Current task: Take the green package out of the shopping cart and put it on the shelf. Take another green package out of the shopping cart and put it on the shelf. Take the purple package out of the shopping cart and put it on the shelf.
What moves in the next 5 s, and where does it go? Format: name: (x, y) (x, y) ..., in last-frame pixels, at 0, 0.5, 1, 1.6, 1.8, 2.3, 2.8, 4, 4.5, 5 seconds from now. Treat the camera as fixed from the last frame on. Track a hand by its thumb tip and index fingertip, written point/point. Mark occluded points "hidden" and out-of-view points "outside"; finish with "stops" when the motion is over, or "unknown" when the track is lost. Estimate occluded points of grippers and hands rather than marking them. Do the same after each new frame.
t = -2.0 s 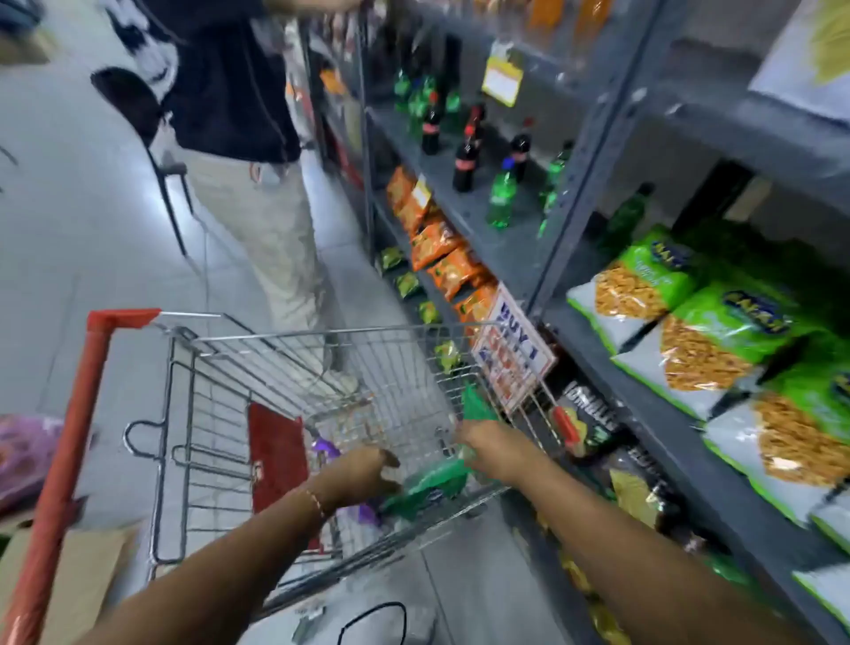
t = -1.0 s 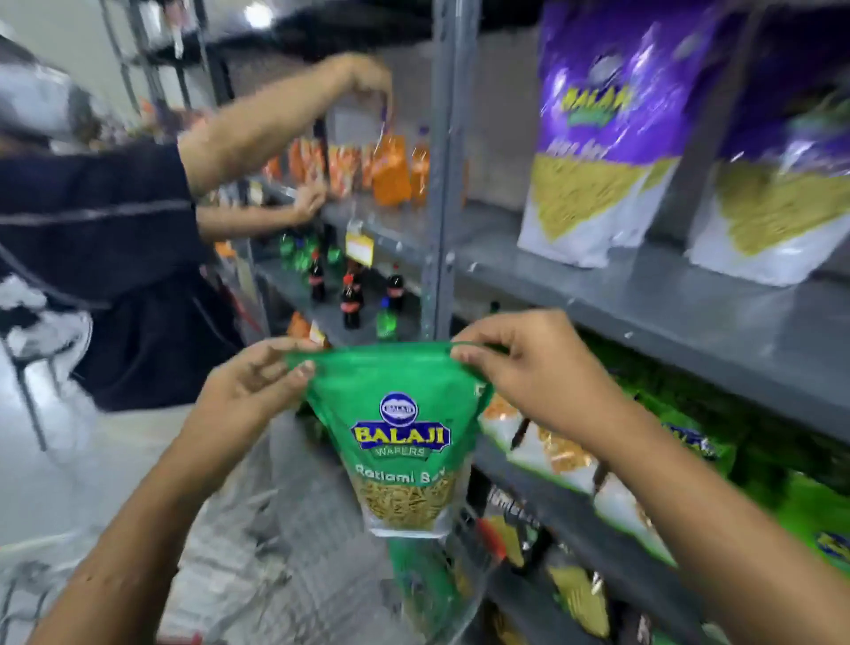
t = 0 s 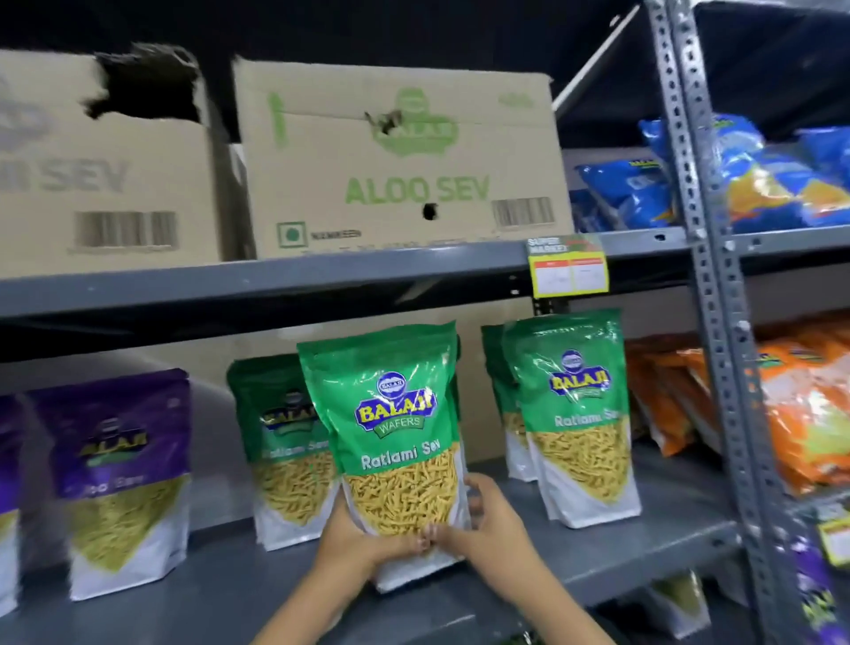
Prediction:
green Ratlami Sev package: (396, 452) (407, 441) hidden hidden hidden hidden (428, 436) stops
green Ratlami Sev package: hidden hidden hidden hidden hidden outside (175, 502) hidden hidden hidden
left hand: (431, 567)/(384, 490) (429, 552)/(389, 483) outside unknown
right hand: (421, 538)/(452, 485) (435, 529)/(467, 482) outside unknown

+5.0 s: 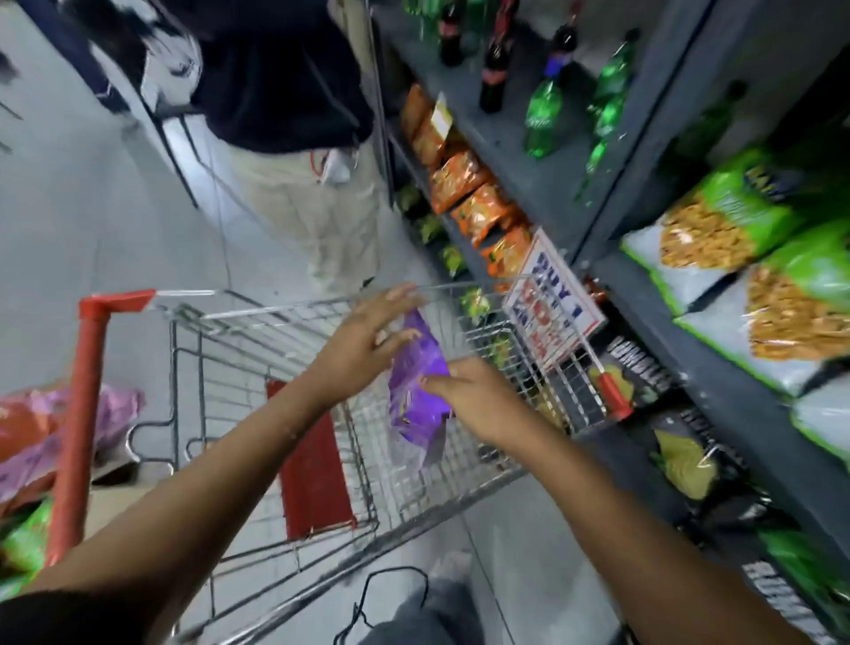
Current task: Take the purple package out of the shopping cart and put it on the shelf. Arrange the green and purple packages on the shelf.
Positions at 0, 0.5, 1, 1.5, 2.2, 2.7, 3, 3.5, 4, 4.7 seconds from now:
purple Aloo Sev package: (418, 388) outside hidden hidden hidden hidden hidden hidden hidden hidden
left hand: (413, 327)/(421, 303) outside unknown

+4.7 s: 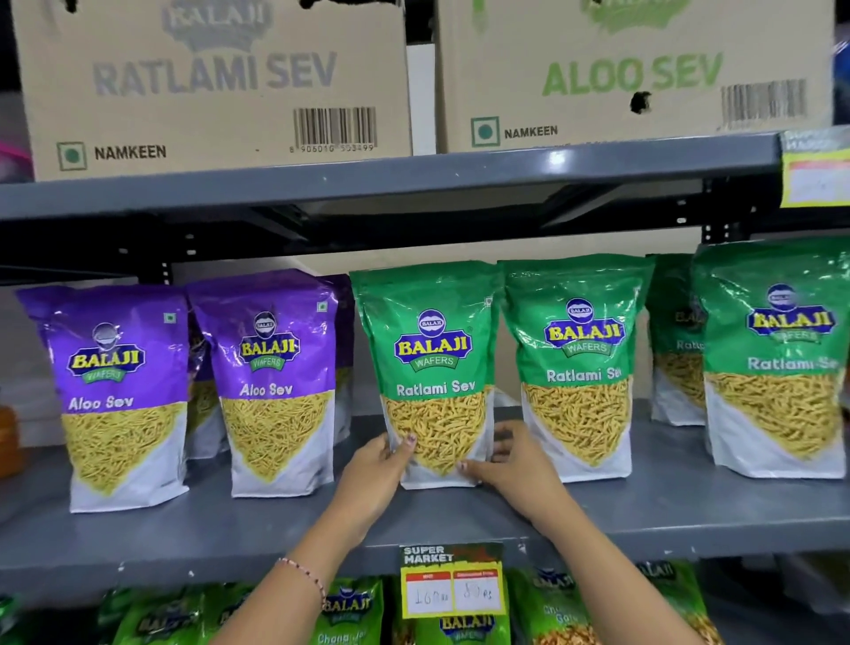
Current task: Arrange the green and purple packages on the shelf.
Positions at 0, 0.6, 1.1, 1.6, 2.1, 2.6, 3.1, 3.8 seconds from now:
green Ratlami Sev package: (578, 366) (558, 366) (580, 361) (596, 364) (604, 363) stops
left hand: (416, 436)/(420, 443) (574, 423)/(538, 422) (600, 425)/(581, 422) (567, 428)/(536, 398) (437, 421)/(426, 434) (434, 432)/(424, 436) (444, 443)/(425, 435) (273, 449)/(251, 436)
right hand: (456, 464)/(489, 433) (598, 459)/(625, 407) (628, 450)/(649, 407) (638, 426)/(667, 392) (466, 456)/(496, 412) (475, 459)/(500, 422) (476, 457)/(498, 425) (282, 485)/(319, 437)

